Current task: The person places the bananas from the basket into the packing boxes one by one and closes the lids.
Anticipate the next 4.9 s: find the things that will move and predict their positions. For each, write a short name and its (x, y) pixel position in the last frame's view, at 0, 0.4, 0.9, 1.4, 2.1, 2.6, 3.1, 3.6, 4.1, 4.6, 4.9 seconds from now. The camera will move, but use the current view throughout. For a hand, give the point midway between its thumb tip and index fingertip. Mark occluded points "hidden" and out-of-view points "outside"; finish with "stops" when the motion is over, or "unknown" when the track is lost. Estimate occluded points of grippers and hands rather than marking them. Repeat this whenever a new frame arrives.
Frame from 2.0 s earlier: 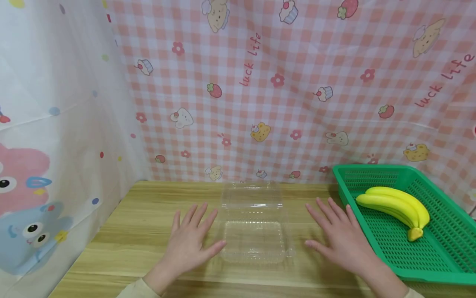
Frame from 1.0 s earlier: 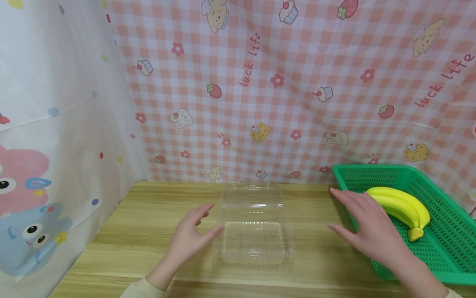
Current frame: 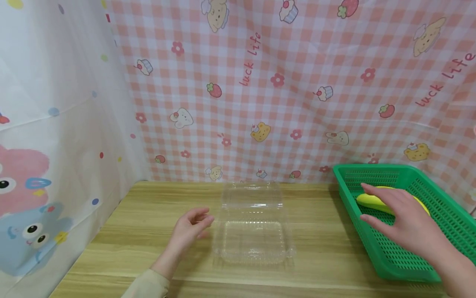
bunch of yellow bananas: (387, 199) (387, 199) (387, 199) (387, 199) (387, 199) (387, 199) (387, 199) (394, 203) stops
left hand: (212, 211) (214, 213) (218, 218) stops
right hand: (354, 200) (365, 192) (373, 183) (376, 180) (371, 177) (371, 185) (365, 190) (364, 193) (364, 198) stops

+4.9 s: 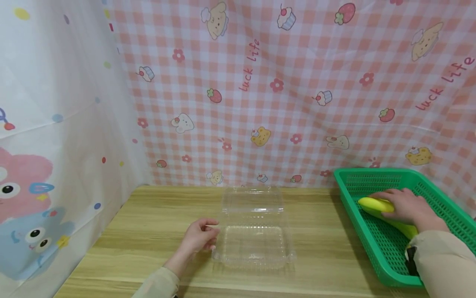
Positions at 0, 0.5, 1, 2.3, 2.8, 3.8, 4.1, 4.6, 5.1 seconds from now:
bunch of yellow bananas: (393, 210) (395, 211) (397, 209) (385, 194) (358, 195) (296, 209) (281, 213) (264, 218) (256, 224)
right hand: (367, 202) (371, 199) (374, 194) (361, 180) (333, 182) (276, 202) (262, 207) (248, 213) (241, 223)

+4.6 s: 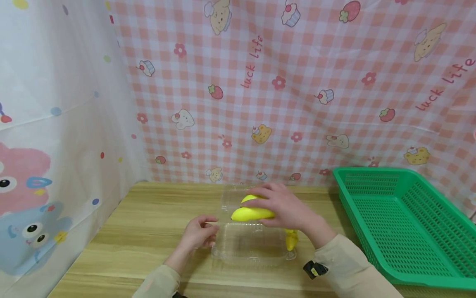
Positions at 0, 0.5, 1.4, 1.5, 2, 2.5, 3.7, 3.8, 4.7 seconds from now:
bunch of yellow bananas: (265, 215) (257, 222) (252, 234) (252, 234) (252, 234) (252, 232) (255, 229) stops
right hand: (249, 211) (242, 220) (237, 234) (237, 234) (235, 234) (238, 232) (260, 213) (263, 211) (285, 193)

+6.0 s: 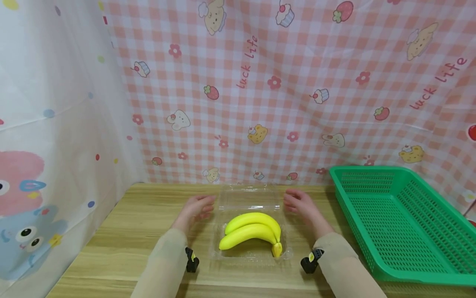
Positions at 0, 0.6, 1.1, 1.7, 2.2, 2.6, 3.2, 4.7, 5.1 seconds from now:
clear plastic clamshell box: (250, 227) (250, 227) (250, 225) (250, 219) (250, 217) (250, 218) (250, 221) (250, 231) (250, 232)
left hand: (213, 195) (217, 193) (219, 189) (218, 185) (218, 185) (217, 187) (216, 192) (213, 215) (213, 220)
right hand: (282, 192) (279, 191) (278, 188) (279, 183) (279, 183) (281, 185) (282, 191) (285, 215) (285, 221)

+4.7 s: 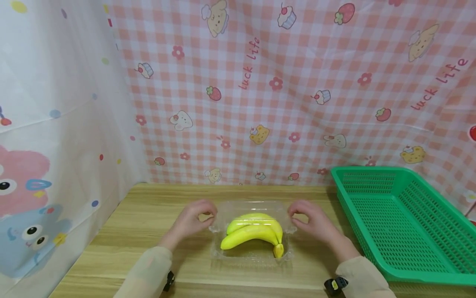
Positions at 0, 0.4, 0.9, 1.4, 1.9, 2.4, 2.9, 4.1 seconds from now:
left hand: (215, 214) (215, 220) (214, 223) (214, 223) (213, 224) (213, 227) (209, 229) (215, 241)
right hand: (287, 214) (287, 221) (287, 225) (287, 226) (286, 225) (289, 223) (291, 228) (285, 239)

